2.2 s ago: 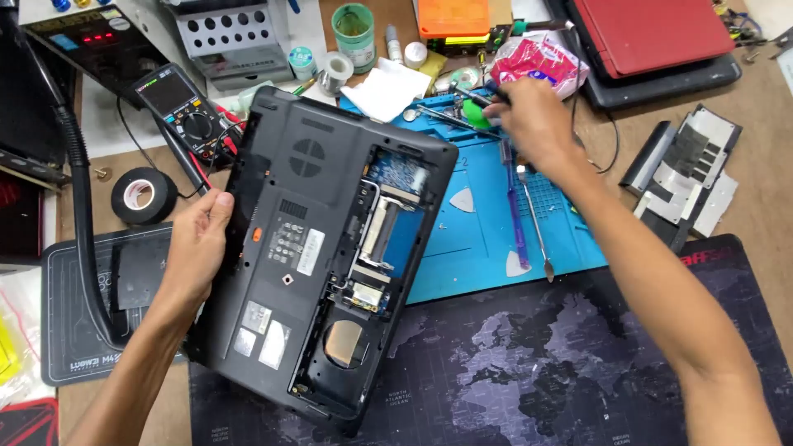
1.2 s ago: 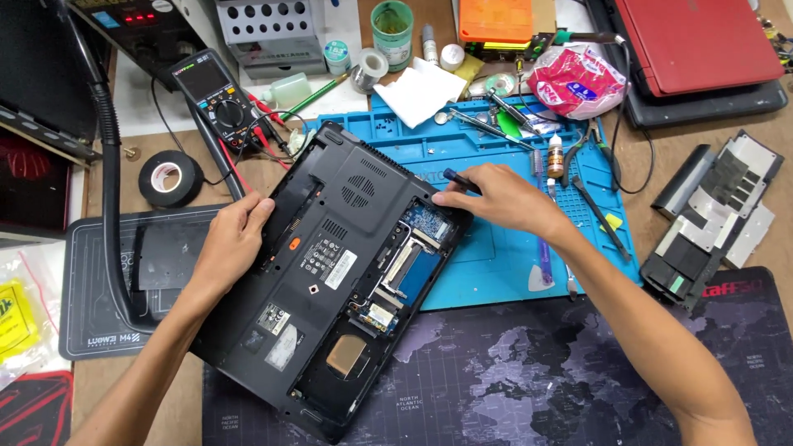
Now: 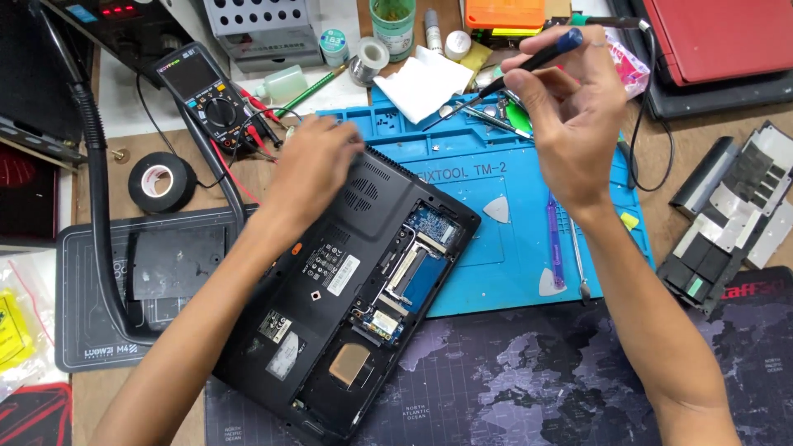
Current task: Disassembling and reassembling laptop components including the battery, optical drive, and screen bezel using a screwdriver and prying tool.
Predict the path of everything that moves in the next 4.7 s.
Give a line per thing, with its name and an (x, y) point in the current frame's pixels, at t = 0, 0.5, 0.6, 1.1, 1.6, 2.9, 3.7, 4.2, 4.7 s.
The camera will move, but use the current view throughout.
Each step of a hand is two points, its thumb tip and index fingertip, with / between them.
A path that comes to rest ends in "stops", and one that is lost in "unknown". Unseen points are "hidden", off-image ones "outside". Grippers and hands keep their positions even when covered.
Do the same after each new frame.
black screwdriver with blue cap: (508, 78) (528, 68) (529, 68) (503, 93) (496, 106) (549, 177) (520, 182) (526, 176) (531, 184)
tiny screw: hidden hidden hidden (397, 145) (386, 142) (490, 219) hidden hidden hidden
left hand: (357, 146)/(355, 148) (391, 122)/(391, 119) (390, 121)/(386, 117) (397, 131)/(399, 141) (380, 141)/(385, 150) (469, 182)/(484, 186) (511, 227)/(512, 187) (515, 187)/(509, 187) (521, 208)/(523, 180)
right hand: (511, 68)/(529, 45) (529, 59)/(551, 38) (531, 60)/(553, 39) (522, 74)/(542, 62) (524, 88)/(546, 75) (558, 168)/(602, 151) (525, 172)/(557, 150) (509, 190)/(563, 162) (522, 179)/(564, 159)

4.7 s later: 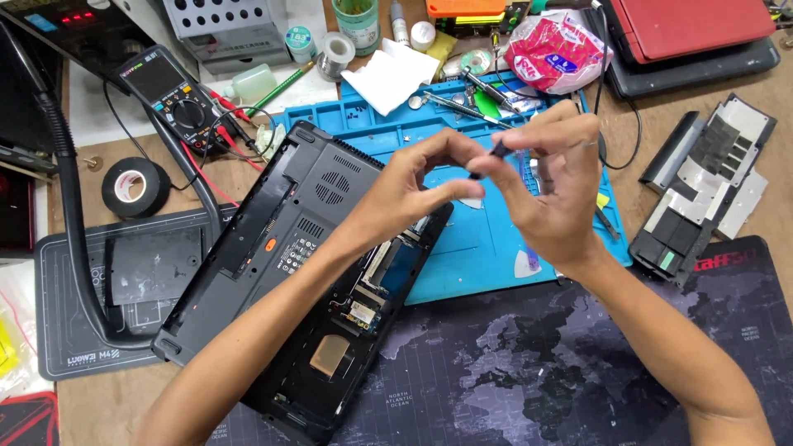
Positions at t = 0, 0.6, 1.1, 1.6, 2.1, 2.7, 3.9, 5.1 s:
black laptop: (306, 282) (306, 282) (306, 282) (306, 282) (306, 282) (306, 282) (302, 285) (356, 228)
black screwdriver with blue cap: (484, 165) (479, 165) (474, 163) (475, 161) (475, 153) (506, 117) (489, 171) (489, 171)
left hand: (483, 192)/(485, 164) (478, 189)/(489, 182) (477, 185)/(493, 176) (478, 177)/(492, 183) (475, 170)/(486, 182) (477, 181)/(493, 156) (216, 248)/(210, 263) (304, 141)/(288, 151)
right hand: (481, 162)/(517, 140) (476, 156)/(509, 137) (473, 152)/(501, 137) (484, 145)/(504, 131) (480, 143)/(504, 120) (496, 84)/(532, 32) (360, 183)/(379, 158) (439, 203)/(478, 174)

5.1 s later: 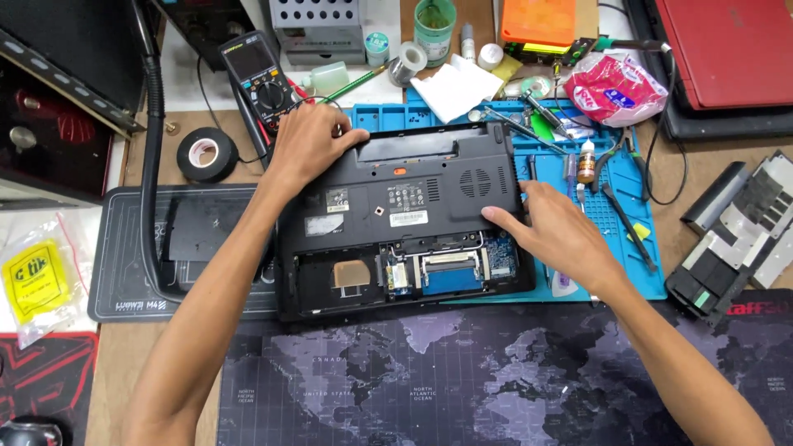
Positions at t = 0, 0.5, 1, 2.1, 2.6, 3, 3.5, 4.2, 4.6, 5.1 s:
silver optical drive: (726, 206) (726, 206) (726, 206) (731, 207) (734, 217) (710, 208) (706, 187) (488, 154) (345, 168) (214, 203)
black and silver laptop cover panel: (739, 238) (739, 238) (739, 238) (732, 237) (776, 226) (761, 241) (750, 241) stops
left hand: (364, 136)/(346, 144) (404, 133)/(399, 135) (630, 215)/(628, 227) (715, 197)/(690, 183) (728, 210)/(712, 202) (675, 186)/(669, 180) (654, 167)/(650, 166) (446, 140)/(449, 115) (305, 160)/(291, 130) (179, 199)/(170, 174)
right hand: (489, 210)/(525, 190) (490, 217)/(521, 190) (627, 227)/(648, 233) (749, 215)/outside outside/(788, 189) (765, 213)/outside (628, 307)/(629, 256) (534, 167)/(544, 132) (384, 176)/(389, 129) (278, 258)/(261, 167)

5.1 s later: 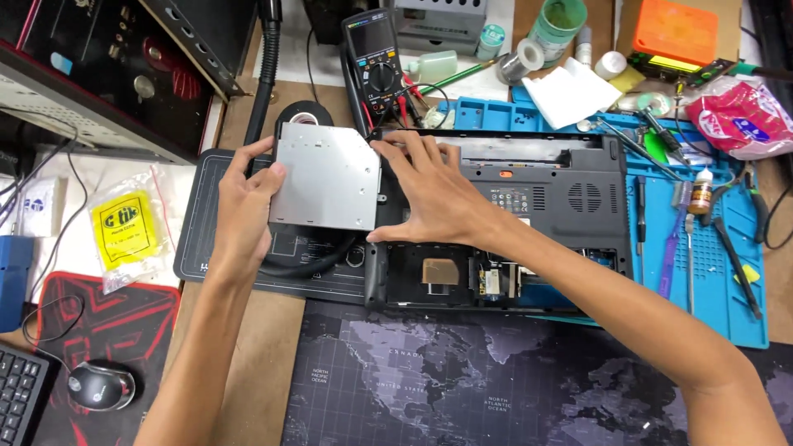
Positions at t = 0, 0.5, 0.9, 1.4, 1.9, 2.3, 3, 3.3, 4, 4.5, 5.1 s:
silver optical drive: (326, 177) (313, 183) (324, 186) (341, 193) (347, 193) (359, 191) stops
crumpled tissue: (437, 119) (437, 119) (437, 119) (437, 119) (437, 119) (437, 119) (477, 125) (473, 180) (488, 224) (444, 164) (484, 79)
left hand: (281, 167)/(274, 141) (276, 174)/(269, 152) (287, 180)/(282, 157) (307, 189)/(301, 165) (309, 192)/(302, 161) (339, 181)/(328, 138) (488, 129)/(496, 96) (472, 181)/(495, 153) (490, 198)/(511, 191) (453, 166)/(467, 156) (372, 129)/(370, 96)
right hand: (374, 241)/(373, 146) (362, 238)/(360, 153) (351, 251)/(352, 142) (373, 249)/(367, 148) (418, 218)/(411, 164) (460, 115)/(455, 105) (503, 133)/(502, 125) (484, 192)/(482, 158) (476, 223)/(464, 207) (489, 211)/(478, 162) (468, 104)/(480, 31)

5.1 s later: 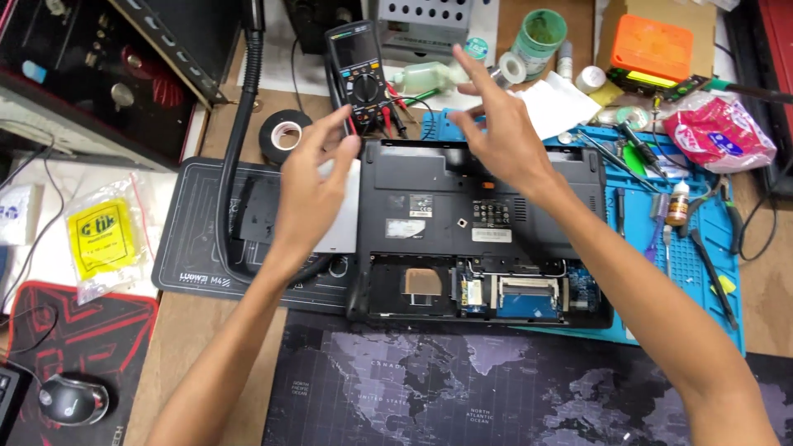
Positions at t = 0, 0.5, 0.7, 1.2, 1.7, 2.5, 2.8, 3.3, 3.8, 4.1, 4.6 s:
black screwdriver with blue cap: (621, 218) (621, 218) (621, 218) (621, 218) (621, 218) (621, 218) (621, 218) (621, 218) (636, 228) (671, 200) (650, 230)
silver optical drive: (339, 213) (327, 203) (326, 202) (350, 204) (343, 202) (358, 206) hidden hidden hidden hidden hidden
left hand: (352, 140)/(351, 107) (301, 188)/(292, 154) (300, 190)/(295, 154) (325, 183)/(330, 153) (335, 190)/(328, 174) (351, 197)/(359, 178) (405, 202)/(407, 178) (534, 215)/(543, 202) (555, 255)/(569, 241) (480, 145)/(487, 134) (468, 139)/(483, 149)
right hand: (449, 115)/(460, 45) (398, 277)/(385, 166) (406, 268)/(390, 171) (405, 266)/(392, 174) (405, 266)/(394, 177) (403, 267)/(394, 179) (420, 253)/(421, 175) (638, 203)/(634, 182) (622, 203)/(638, 180) (642, 175)/(626, 175) (623, 182)/(612, 198)

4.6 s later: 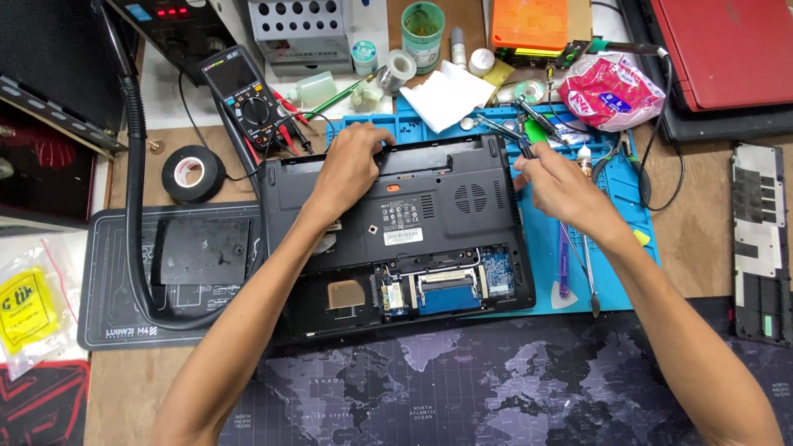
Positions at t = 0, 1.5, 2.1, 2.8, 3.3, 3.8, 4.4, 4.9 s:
black screwdriver with blue cap: (551, 201) (492, 75) (462, 113) (424, 148) (387, 161) (350, 204) (353, 212) (354, 214)
tiny screw: hidden hidden (366, 154) (337, 184) (348, 215) (346, 244) hidden hidden
left hand: (375, 143)/(392, 149) (408, 118)/(406, 122) (368, 165)/(358, 156) (332, 188)/(329, 181) (307, 177)/(313, 151) (287, 185)/(304, 173) (396, 244)/(370, 211) (374, 249)/(367, 204)
right hand: (522, 158)/(521, 175) (508, 68)/(523, 54) (500, 102)/(517, 88) (468, 132)/(482, 115) (431, 135)/(465, 114) (381, 195)/(384, 168) (375, 202)/(383, 189) (366, 202)/(377, 185)

